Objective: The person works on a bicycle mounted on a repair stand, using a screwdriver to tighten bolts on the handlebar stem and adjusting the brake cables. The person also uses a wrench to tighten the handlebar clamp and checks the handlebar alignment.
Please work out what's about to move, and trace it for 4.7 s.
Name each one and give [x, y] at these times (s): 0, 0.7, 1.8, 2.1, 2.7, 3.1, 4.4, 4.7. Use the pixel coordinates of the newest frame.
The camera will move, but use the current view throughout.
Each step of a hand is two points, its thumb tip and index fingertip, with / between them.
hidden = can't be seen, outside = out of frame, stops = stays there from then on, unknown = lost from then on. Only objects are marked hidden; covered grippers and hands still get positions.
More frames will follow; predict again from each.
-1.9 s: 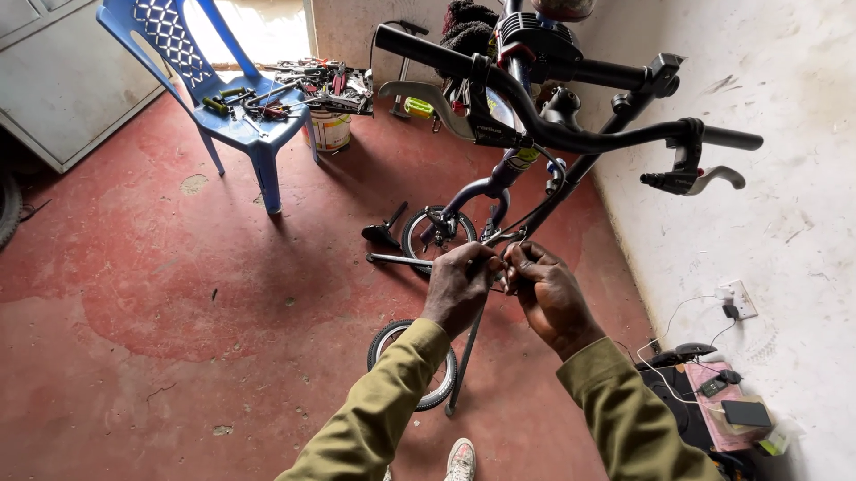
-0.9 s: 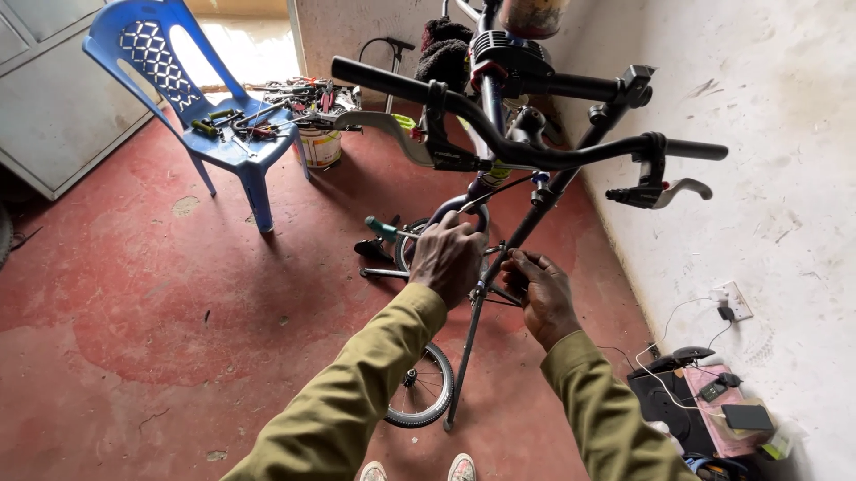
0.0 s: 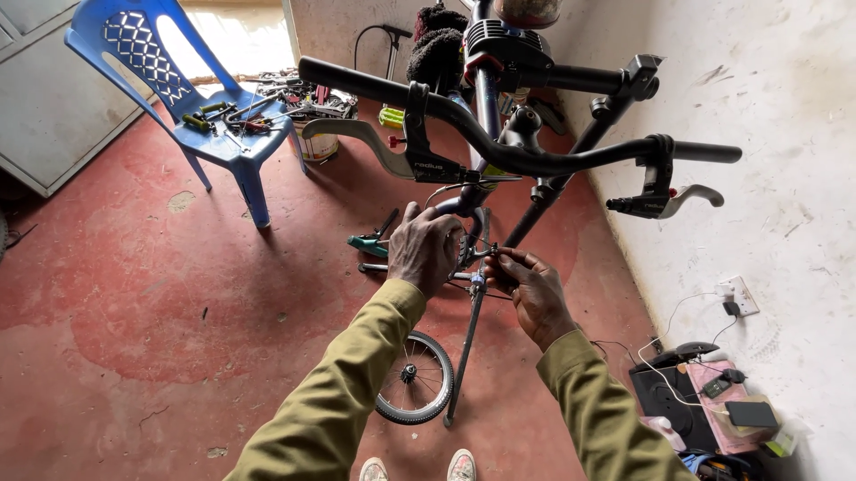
green T-handle hex wrench: [380, 246] [385, 248] [401, 261] [400, 278] [452, 320] [498, 357] [498, 319] [496, 319]
black brake cable: [456, 186] [456, 189] [489, 200] [490, 198] stops
left hand: [458, 236]/[458, 237] [465, 236]/[462, 237] [474, 254]/[485, 247] [484, 260]/[487, 253] [479, 249]/[490, 248] [482, 249]/[491, 242] [485, 251]/[497, 243] [484, 251]/[498, 243]
right hand: [502, 257]/[497, 249] [493, 249]/[503, 255] [492, 252]/[491, 256] [485, 262]/[486, 263] [415, 336]/[422, 347] [480, 370]/[483, 350] [492, 342]/[486, 328] [490, 344]/[483, 326]

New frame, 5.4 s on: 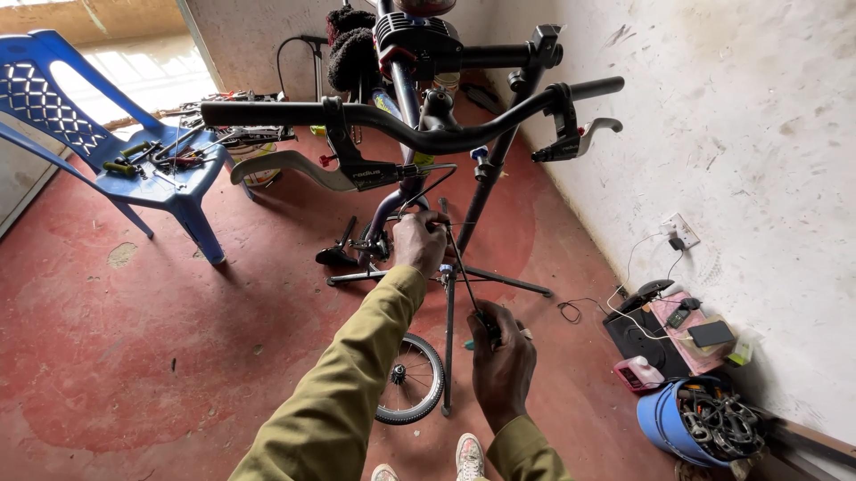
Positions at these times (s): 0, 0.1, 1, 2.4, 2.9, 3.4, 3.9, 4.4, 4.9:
green T-handle hex wrench: [471, 294] [464, 311] [453, 308] [463, 301] [472, 304] [466, 304] [463, 318] [502, 349] [425, 262]
left hand: [437, 228]/[452, 222] [441, 226]/[452, 222] [440, 237]/[447, 222] [447, 232]/[455, 229] [450, 228]/[454, 224] [431, 231]/[434, 216] [362, 242]/[364, 238] [366, 256]/[365, 238] [381, 241]/[378, 229]
right hand: [474, 317]/[474, 308] [468, 312]/[465, 301] [433, 352]/[455, 331] [466, 326]/[446, 355] [483, 320]/[463, 338] [474, 322]/[455, 341] [478, 332]/[433, 338] [502, 365]/[494, 359] [431, 241]/[420, 245]

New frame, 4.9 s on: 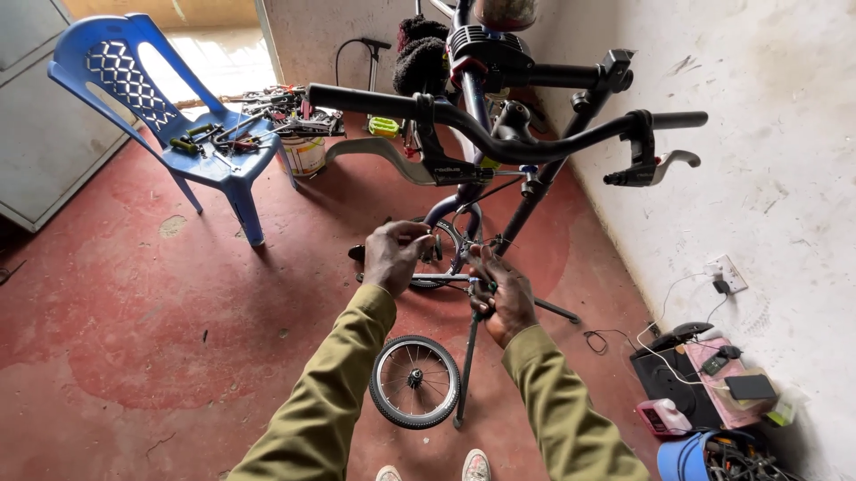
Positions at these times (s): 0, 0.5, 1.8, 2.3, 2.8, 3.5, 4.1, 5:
green T-handle hex wrench: [475, 266] [467, 255] [438, 235] [450, 243] [453, 235] [471, 275] [487, 326] [505, 350]
left hand: [432, 240]/[431, 229] [431, 242]/[435, 228] [441, 222]/[442, 230] [436, 222]/[442, 233] [436, 218]/[443, 228] [449, 232]/[454, 225] [378, 190]/[386, 175] [367, 183]/[364, 77]
right hand: [484, 246]/[471, 249] [470, 236]/[461, 237] [448, 230]/[448, 225] [453, 237]/[456, 224] [456, 232]/[455, 225] [459, 251]/[450, 244] [492, 270]/[488, 271] [512, 300]/[505, 303]

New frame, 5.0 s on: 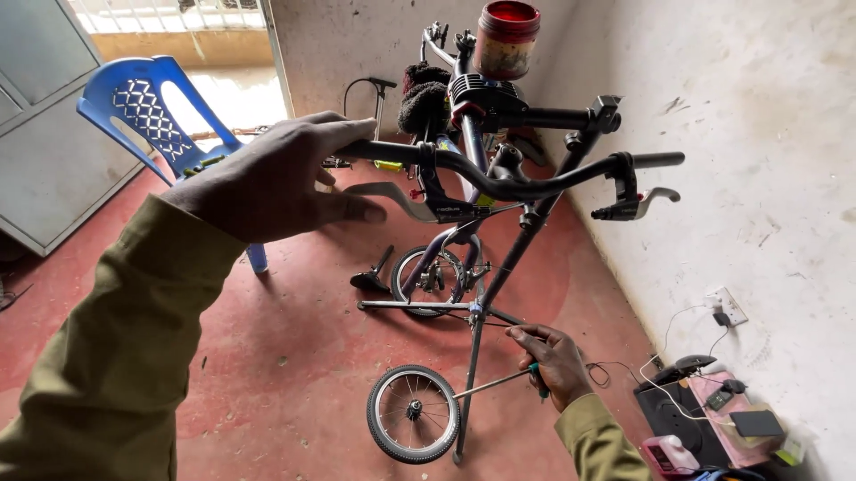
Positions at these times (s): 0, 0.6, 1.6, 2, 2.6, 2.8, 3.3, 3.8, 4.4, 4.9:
green T-handle hex wrench: [507, 379] [491, 365] [548, 322] [636, 304] [644, 294] [623, 295] [468, 282] [471, 354] [503, 342] [566, 324]
black brake cable: [481, 218] [481, 218] [481, 218] [481, 218] [481, 218] [481, 218] [481, 218] [479, 236] [491, 215] [491, 215]
left hand: [381, 221]/[380, 127] [370, 156]/[383, 109] [342, 115]/[377, 69] [356, 130]/[376, 65] [361, 127]/[371, 101] [370, 142]/[376, 88] [360, 161]/[377, 94] [370, 161]/[377, 96] [361, 133]/[377, 96] [371, 122]/[378, 100]
right hand: [513, 330]/[506, 333] [501, 320]/[494, 323] [552, 257]/[557, 242] [609, 264]/[632, 176] [633, 249]/[634, 168] [645, 244]/[639, 171] [480, 222]/[502, 198] [464, 294]/[454, 288] [502, 300]/[503, 277] [579, 269]/[584, 248]

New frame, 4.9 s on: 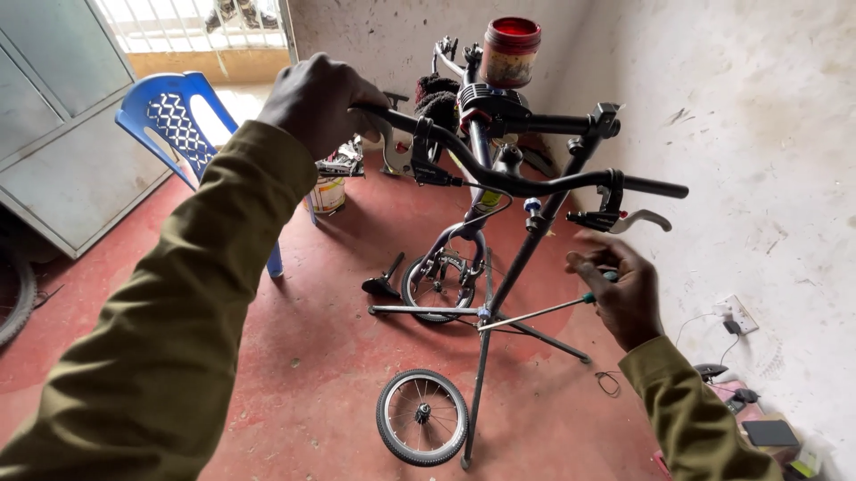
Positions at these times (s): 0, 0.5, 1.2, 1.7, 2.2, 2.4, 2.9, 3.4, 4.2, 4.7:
green T-handle hex wrench: [559, 307] [596, 283] [647, 277] [694, 301] [762, 335] [711, 315] [654, 255] [645, 230] [647, 227] [657, 253]
left hand: [383, 125]/[389, 105] [387, 163]/[390, 104] [383, 154]/[383, 103] [382, 157]/[387, 108] [389, 162]/[396, 90] [383, 151]/[393, 82] [446, 126]/[384, 167] [410, 128]/[383, 171] [396, 144]/[366, 177] [315, 173]/[331, 172]
right hand: [570, 257]/[576, 238] [654, 200]/[618, 226] [685, 216]/[706, 203] unknown

